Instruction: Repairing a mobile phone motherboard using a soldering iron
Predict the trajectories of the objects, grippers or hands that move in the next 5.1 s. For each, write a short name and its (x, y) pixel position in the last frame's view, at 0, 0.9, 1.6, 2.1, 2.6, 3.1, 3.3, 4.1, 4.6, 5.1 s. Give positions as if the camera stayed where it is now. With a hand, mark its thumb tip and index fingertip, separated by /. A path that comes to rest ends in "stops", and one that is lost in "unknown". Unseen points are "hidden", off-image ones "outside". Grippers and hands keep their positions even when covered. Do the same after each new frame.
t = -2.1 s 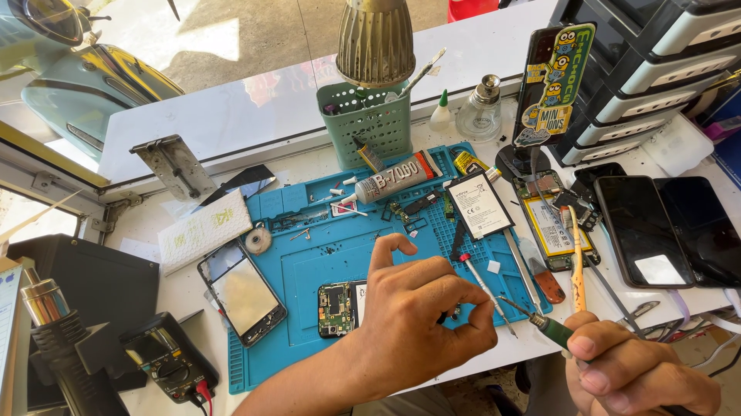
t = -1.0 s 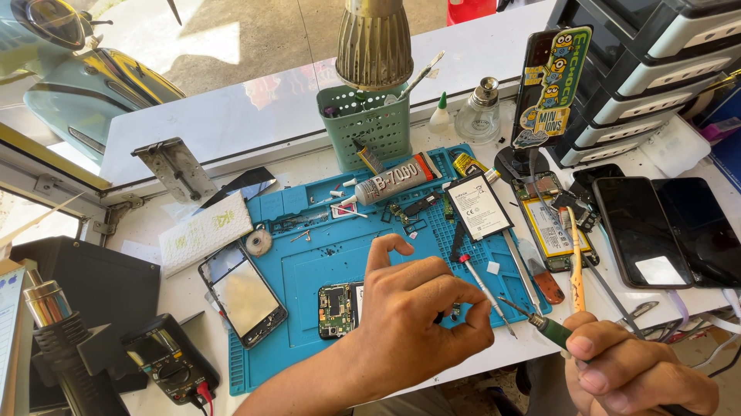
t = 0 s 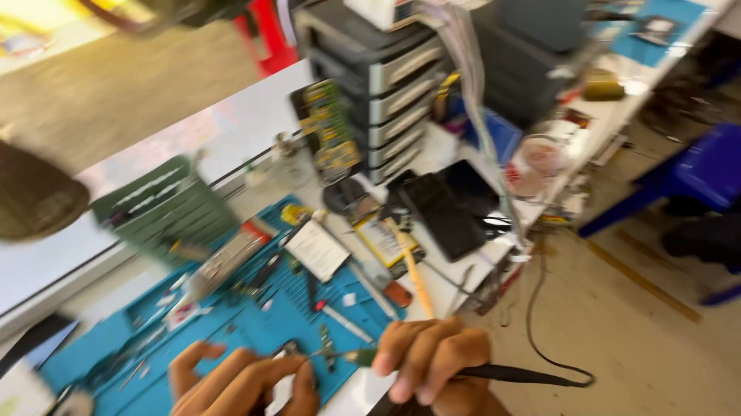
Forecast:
soldering iron with green grip: (419, 366) (471, 309) (467, 307) (451, 338) (446, 351) stops
left hand: (310, 357)/(304, 374) (331, 316)/(324, 325) (346, 337)/(340, 344) (326, 345)/(320, 358) (311, 355)/(311, 373) (305, 355)/(309, 376) (305, 355)/(309, 376) (308, 355)/(311, 372) (311, 353)/(313, 372) (316, 354)/(313, 372)
right hand: (427, 381)/(425, 397) (462, 322)/(456, 334) (468, 320)/(463, 299) (446, 351)/(453, 338) (443, 366)/(454, 360) stops

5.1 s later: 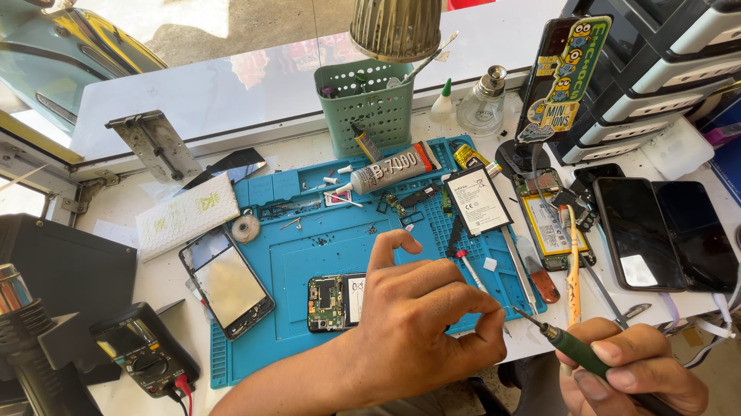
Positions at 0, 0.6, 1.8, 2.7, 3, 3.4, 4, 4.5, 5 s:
soldering iron with green grip: (604, 369) (605, 369) (629, 364) (513, 347) (494, 335) (491, 338) (488, 332) stops
left hand: (489, 299)/(486, 314) (488, 301)/(486, 316) (493, 303)/(502, 330) (441, 275)/(431, 288) (441, 269)/(427, 286) (442, 271)/(428, 288) stops
right hand: (591, 377)/(616, 383) (592, 379)/(615, 383) (613, 375)/(642, 373) (497, 339)/(512, 339) (481, 328)/(498, 330) (474, 325)/(489, 330) (471, 321)/(483, 324) (470, 321)/(483, 321) (470, 319)/(483, 317)

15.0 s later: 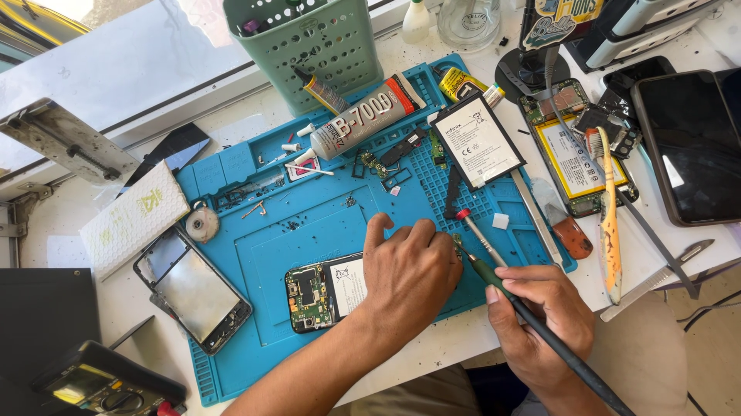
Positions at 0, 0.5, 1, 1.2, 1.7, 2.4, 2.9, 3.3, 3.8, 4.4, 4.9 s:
right hand: (492, 292)/(506, 285) (492, 294)/(509, 289) (492, 293)/(507, 286) (491, 292)/(506, 285) (492, 292)/(507, 285) (494, 293)/(509, 286) (504, 294)/(521, 288) (496, 291)/(515, 279) (506, 280)/(515, 274) stops

